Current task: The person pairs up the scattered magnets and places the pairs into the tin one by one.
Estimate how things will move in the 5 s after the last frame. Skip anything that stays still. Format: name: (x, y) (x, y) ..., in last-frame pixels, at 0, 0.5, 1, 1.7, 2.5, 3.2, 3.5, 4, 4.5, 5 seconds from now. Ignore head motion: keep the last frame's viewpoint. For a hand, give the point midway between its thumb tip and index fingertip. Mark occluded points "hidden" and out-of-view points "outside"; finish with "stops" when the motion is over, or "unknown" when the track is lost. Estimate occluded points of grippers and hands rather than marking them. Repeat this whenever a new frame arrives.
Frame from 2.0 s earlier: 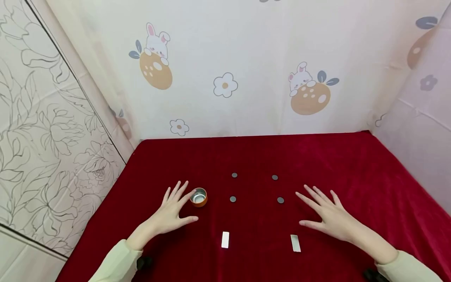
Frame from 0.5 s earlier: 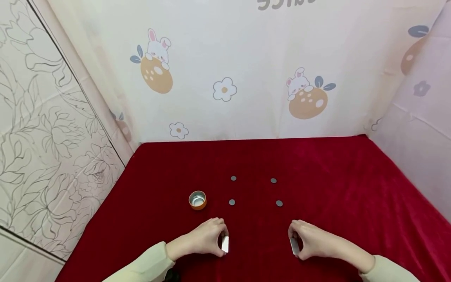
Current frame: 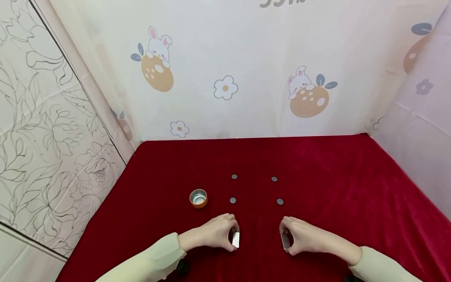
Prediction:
silver rectangular magnet: (236, 240) (243, 240) (248, 240) (251, 241) (252, 242) (261, 242) (257, 234) (247, 217) (232, 207) (221, 201)
silver rectangular magnet: (285, 241) (274, 239) (267, 239) (258, 241) (260, 241) (268, 242) (264, 234) (254, 217) (238, 207) (227, 201)
left hand: (243, 243) (250, 243) (255, 243) (258, 244) (258, 245) (257, 244) (255, 239) (235, 219) (215, 201) (207, 195)
right hand: (294, 245) (282, 243) (275, 243) (265, 246) (266, 240) (274, 241) (271, 234) (260, 216) (246, 206) (234, 200)

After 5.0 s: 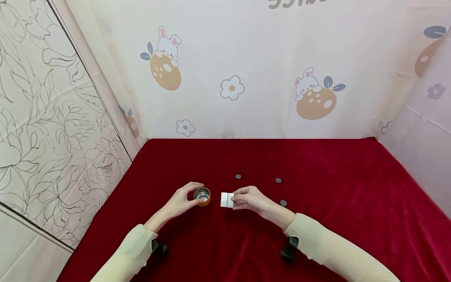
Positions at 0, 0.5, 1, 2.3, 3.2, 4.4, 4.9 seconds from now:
silver rectangular magnet: (224, 200) (216, 194) (209, 191) (202, 193) (200, 195) hidden hidden
silver rectangular magnet: (230, 201) (222, 194) (214, 192) (207, 195) (205, 196) hidden hidden
left hand: (210, 194) (209, 195) (210, 197) (210, 196) (209, 196) (227, 191) (238, 195)
right hand: (238, 199) (229, 193) (222, 191) (215, 192) (213, 192) (240, 193) (259, 196)

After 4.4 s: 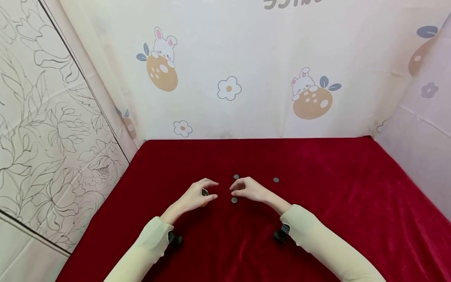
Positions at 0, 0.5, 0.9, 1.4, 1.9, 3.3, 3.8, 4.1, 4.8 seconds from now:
dark round magnet: (234, 200) (234, 200) (234, 200) (234, 201) (234, 201) (247, 204) stops
dark round magnet: (281, 203) (281, 203) (281, 203) (281, 203) (281, 203) (261, 202) (257, 202) stops
left hand: (224, 191) (236, 195) (240, 198) (243, 203) (242, 204) (255, 206) (258, 206) (258, 207) (249, 200)
right hand: (238, 193) (257, 196) (271, 197) (284, 203) (286, 206) (268, 205) (264, 204) (262, 204) (258, 204)

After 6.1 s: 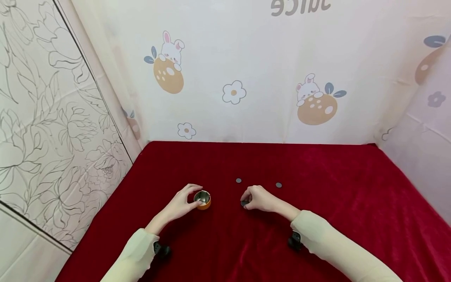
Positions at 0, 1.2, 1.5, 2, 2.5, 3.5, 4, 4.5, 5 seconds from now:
dark round magnet: (243, 203) (211, 198) (207, 198) (202, 199) (201, 199) hidden hidden hidden hidden
dark round magnet: (247, 202) (214, 197) (211, 197) (206, 198) (204, 198) hidden hidden hidden hidden
left hand: (209, 196) (205, 200) (205, 200) (204, 200) (204, 200) (210, 189) (223, 184) (235, 181) (242, 179)
right hand: (250, 205) (217, 201) (213, 200) (209, 201) (206, 201) (231, 195) (249, 190) (267, 185) (283, 182)

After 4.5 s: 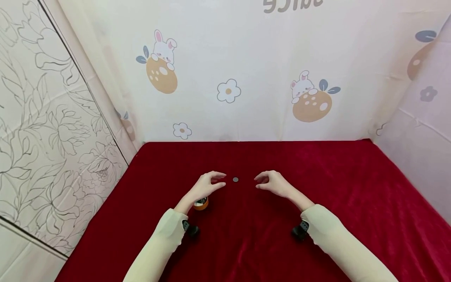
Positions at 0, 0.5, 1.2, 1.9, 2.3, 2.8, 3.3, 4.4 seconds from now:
dark round magnet: (235, 179) (235, 179) (236, 179) (236, 180) (236, 180) (239, 180) (245, 182) (251, 183)
dark round magnet: hidden hidden (275, 183) (275, 183) (276, 183) (272, 182) (266, 183) (257, 183)
left hand: (232, 180) (238, 178) (244, 178) (245, 179) (244, 180) (248, 182) (253, 184) (260, 185)
right hand: (263, 184) (279, 180) (283, 181) (282, 183) (283, 184) (279, 184) (273, 184) (264, 185)

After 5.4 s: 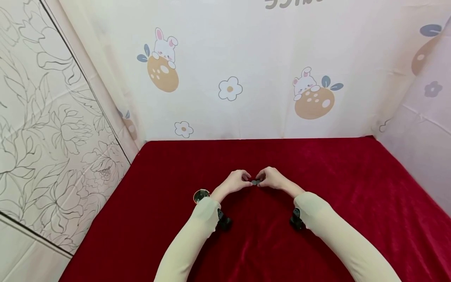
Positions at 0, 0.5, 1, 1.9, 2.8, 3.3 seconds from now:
dark round magnet: (254, 182) (254, 183) (253, 183) (244, 185) (223, 190) (211, 193)
dark round magnet: (258, 181) (257, 181) (256, 182) (248, 183) (226, 189) (215, 192)
left hand: (259, 182) (252, 184) (243, 186) (219, 190) (206, 195) (205, 197)
right hand: (264, 183) (261, 183) (261, 184) (251, 186) (230, 192) (218, 196)

